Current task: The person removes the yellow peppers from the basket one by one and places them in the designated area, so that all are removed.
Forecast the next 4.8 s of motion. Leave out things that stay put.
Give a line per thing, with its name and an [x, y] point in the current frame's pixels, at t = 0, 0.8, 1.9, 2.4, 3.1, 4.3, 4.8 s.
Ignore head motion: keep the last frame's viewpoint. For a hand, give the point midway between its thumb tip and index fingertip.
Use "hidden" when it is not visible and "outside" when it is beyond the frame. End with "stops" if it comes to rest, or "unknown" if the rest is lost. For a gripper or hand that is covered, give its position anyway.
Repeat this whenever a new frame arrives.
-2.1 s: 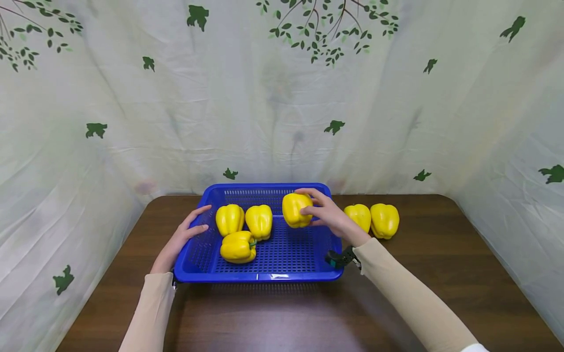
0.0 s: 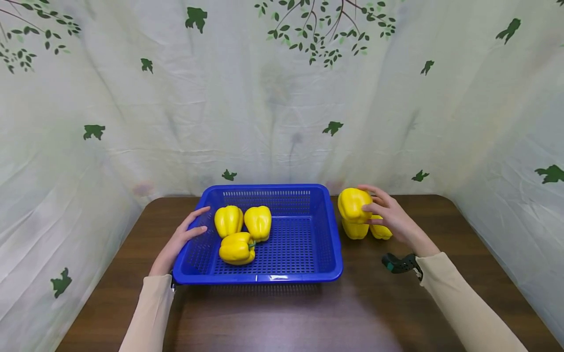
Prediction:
yellow bell pepper: [354, 205] [379, 207] [405, 211] [410, 213] [415, 220] [409, 222] [410, 222]
right hand: [351, 197] [375, 198] [401, 202] [408, 204] [411, 209] [403, 213] [410, 207]

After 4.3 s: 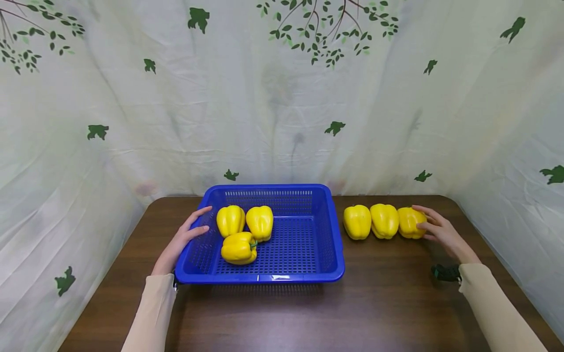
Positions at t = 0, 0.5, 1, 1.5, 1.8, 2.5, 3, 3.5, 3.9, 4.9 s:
right hand: [406, 213] [412, 207] [409, 203] [388, 204] [372, 204] [343, 202] [326, 196] [307, 193] [291, 195] [268, 207]

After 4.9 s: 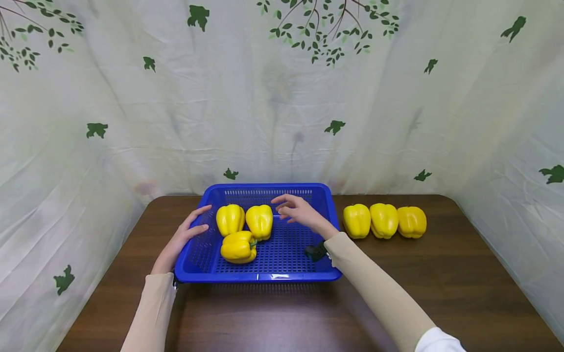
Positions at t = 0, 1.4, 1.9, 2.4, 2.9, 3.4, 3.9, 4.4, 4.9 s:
yellow bell pepper: [259, 222] [259, 223] [259, 224] [259, 226] [260, 226] [261, 220] [266, 211] [276, 209] [290, 209]
right hand: [267, 206] [255, 213] [255, 218] [254, 220] [254, 221] [255, 215] [259, 205] [269, 201] [283, 202]

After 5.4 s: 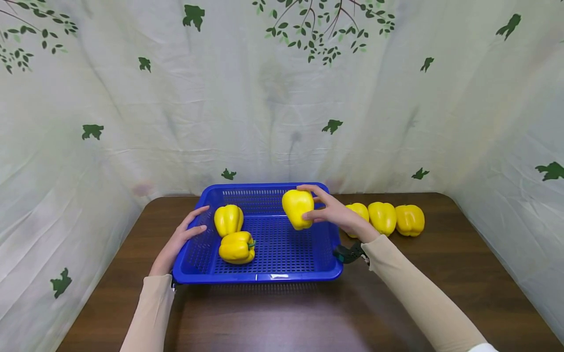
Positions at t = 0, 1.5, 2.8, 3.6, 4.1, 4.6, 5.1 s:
yellow bell pepper: [299, 208] [346, 208] [362, 235] [363, 251] stops
right hand: [292, 202] [340, 200] [357, 225] [359, 242] [360, 244] [363, 240] [367, 230]

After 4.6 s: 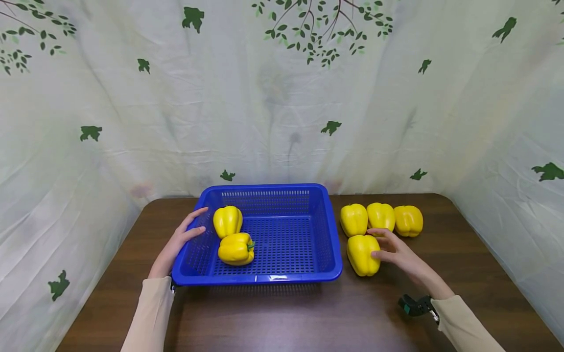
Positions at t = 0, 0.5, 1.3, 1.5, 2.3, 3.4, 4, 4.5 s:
right hand: [362, 241] [366, 231] [348, 219] [342, 218] [310, 218] [268, 218] [253, 220] [245, 235]

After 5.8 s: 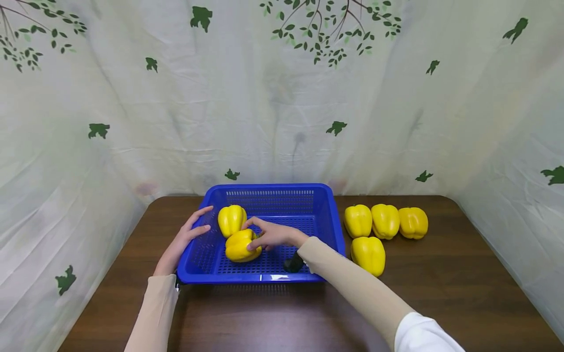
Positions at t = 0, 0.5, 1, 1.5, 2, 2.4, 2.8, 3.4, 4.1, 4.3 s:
yellow bell pepper: [243, 245] [256, 235] [265, 227] [266, 226] [267, 227] [269, 219] [273, 216] [288, 212] [304, 208] [306, 207]
right hand: [237, 239] [248, 224] [254, 217] [256, 216] [255, 217] [258, 211] [263, 206] [280, 201] [297, 197] [300, 197]

